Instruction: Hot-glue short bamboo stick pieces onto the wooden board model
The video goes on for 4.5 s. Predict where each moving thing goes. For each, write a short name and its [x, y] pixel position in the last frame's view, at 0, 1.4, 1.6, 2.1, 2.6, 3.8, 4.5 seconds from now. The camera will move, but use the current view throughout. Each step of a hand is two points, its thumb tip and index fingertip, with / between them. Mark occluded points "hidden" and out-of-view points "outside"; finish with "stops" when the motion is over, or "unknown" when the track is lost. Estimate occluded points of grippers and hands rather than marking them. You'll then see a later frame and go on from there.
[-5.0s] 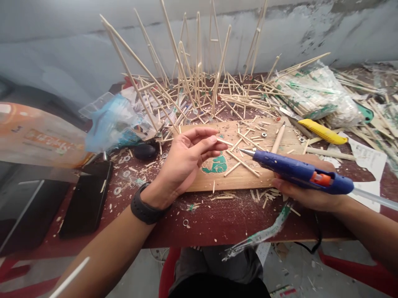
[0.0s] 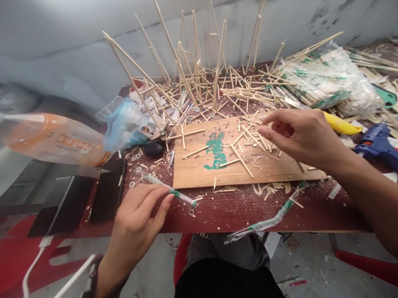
T-shaped bamboo stick assembly: [241, 161] [241, 161] [240, 159] [239, 157] [233, 159] [224, 152] [228, 155]
short bamboo stick: hidden hidden hidden hidden hidden [275, 140] [261, 131]
left hand: [170, 195]/[176, 193] [233, 161]/[230, 150] [229, 161]/[227, 148] [228, 161]/[235, 150] [220, 163]/[228, 154] [211, 155]/[212, 143] [212, 156]/[212, 145]
right hand: [260, 130]/[263, 132] [253, 143]/[264, 151] [246, 161]/[257, 164] [243, 165]/[252, 173] [236, 169]/[245, 176] [267, 125]/[271, 130] [258, 137]/[260, 135]

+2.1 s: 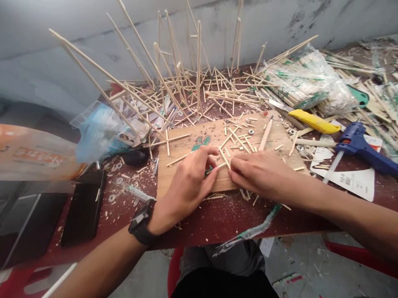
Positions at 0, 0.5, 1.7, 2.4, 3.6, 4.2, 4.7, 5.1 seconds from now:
T-shaped bamboo stick assembly: [226, 162] [220, 165] [208, 158] [211, 162] [213, 165] [208, 167] stops
short bamboo stick: hidden hidden [260, 143] [244, 136] [242, 147] [225, 165] [227, 169] [221, 159]
left hand: [213, 167]/[219, 156] [205, 170]/[211, 161] [194, 162]/[193, 150] [194, 164]/[191, 154] [198, 165]/[203, 157] [210, 170]/[202, 153] [199, 164]/[193, 151] [193, 163]/[195, 150]
right hand: [230, 170]/[239, 177] [222, 176]/[232, 182] [251, 128]/[256, 133] [241, 143]/[243, 140] [242, 143]/[247, 148] [230, 168]/[232, 171] [231, 169]/[231, 174] [229, 159]/[227, 163]

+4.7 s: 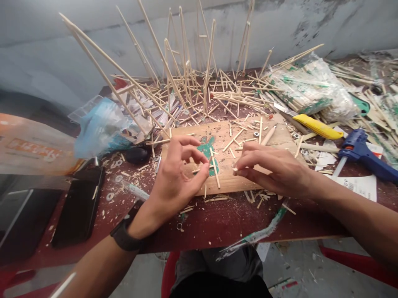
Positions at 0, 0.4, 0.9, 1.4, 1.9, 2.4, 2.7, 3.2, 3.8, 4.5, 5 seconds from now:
T-shaped bamboo stick assembly: [215, 167] [214, 167] [217, 170] [217, 170] [220, 172] [220, 171] [222, 173] stops
short bamboo stick: [236, 170] [228, 160] [223, 166] [223, 168] [225, 170] [226, 169] [227, 170] [227, 171] stops
left hand: [205, 163]/[201, 149] [199, 163]/[203, 149] [205, 169]/[213, 160] [206, 170]/[212, 161] [209, 171]/[216, 165] [210, 172]/[217, 165] [211, 172]/[218, 166] [212, 171]/[218, 167] [222, 179]/[223, 163] [214, 174]/[219, 163] [214, 173]/[219, 166]
right hand: [239, 170]/[239, 175] [235, 160]/[233, 164] [232, 167]/[230, 169] [232, 166]/[232, 171] [231, 170]/[232, 174] [228, 171]/[228, 169] [223, 184]/[218, 167] [225, 184]/[218, 170] [232, 174]/[224, 173] [232, 170]/[228, 173] [231, 172]/[228, 173]

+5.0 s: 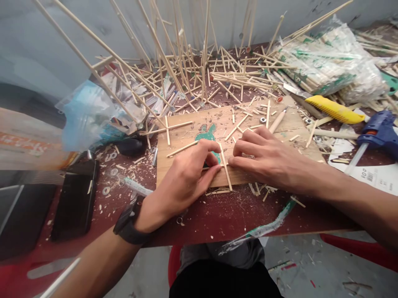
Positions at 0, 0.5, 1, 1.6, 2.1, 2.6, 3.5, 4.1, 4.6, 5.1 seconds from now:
left hand: [215, 164]/[220, 156] [213, 165]/[218, 152] [214, 165]/[220, 156] [225, 169]/[224, 153] [225, 168]/[223, 156] [214, 156]/[214, 143] [207, 155]/[211, 138] [203, 160]/[213, 143] [211, 158]/[220, 144] [213, 158]/[223, 145]
right hand: [234, 163]/[231, 164] [239, 159]/[236, 161] [236, 159]/[231, 161] [236, 164]/[223, 160] [235, 167]/[226, 165] [230, 176]/[239, 172] [238, 156]/[244, 162] [235, 155]/[239, 159] [226, 177]/[219, 151] [225, 177]/[217, 155]

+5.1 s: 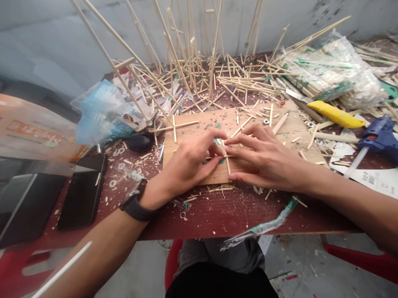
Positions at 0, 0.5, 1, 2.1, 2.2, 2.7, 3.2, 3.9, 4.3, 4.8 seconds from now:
T-shaped bamboo stick assembly: [226, 158] [227, 159] [228, 156] [241, 144] [238, 147] [234, 161] [240, 161] [229, 150] [228, 149] [230, 142]
short bamboo stick: [233, 156] [230, 157] [232, 153] [246, 141] [244, 145] [239, 157] [245, 157] [234, 149] [235, 146] [239, 139]
left hand: [217, 155]/[228, 142] [217, 154]/[227, 142] [214, 151]/[220, 134] [228, 157]/[228, 142] [230, 160]/[227, 140] [235, 164]/[221, 136] [209, 141]/[202, 128] [204, 137]/[202, 123] [215, 150]/[216, 132] [211, 146]/[204, 122]
right hand: [228, 174]/[222, 153] [235, 158]/[234, 162] [238, 150]/[239, 156] [250, 140]/[249, 146] [249, 143]/[248, 149] [246, 154]/[245, 160] [252, 152]/[250, 161] [240, 147]/[242, 153] [241, 145]/[243, 149] [247, 138]/[253, 145]

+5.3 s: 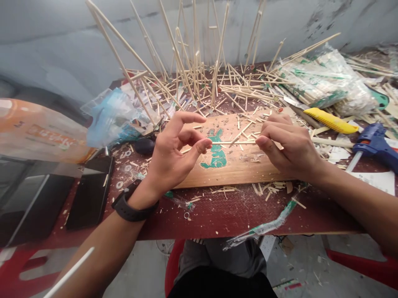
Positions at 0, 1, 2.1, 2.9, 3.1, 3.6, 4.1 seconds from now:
T-shaped bamboo stick assembly: [231, 143] [232, 141] [227, 154] [227, 155] [227, 155] [230, 152] [226, 157]
short bamboo stick: [245, 142] [244, 141] [234, 151] [235, 152] [234, 152] [237, 148] [234, 154]
left hand: [212, 141]/[204, 123] [211, 140]/[202, 117] [207, 153]/[216, 133] [211, 153]/[220, 136] [211, 152]/[220, 136] [210, 152]/[221, 136] [209, 154]/[219, 141]
right hand: [255, 140]/[267, 150] [252, 141]/[262, 148] [242, 149]/[250, 154] [242, 150]/[250, 155] [242, 149]/[250, 154] [244, 145]/[251, 150] [241, 150]/[248, 155]

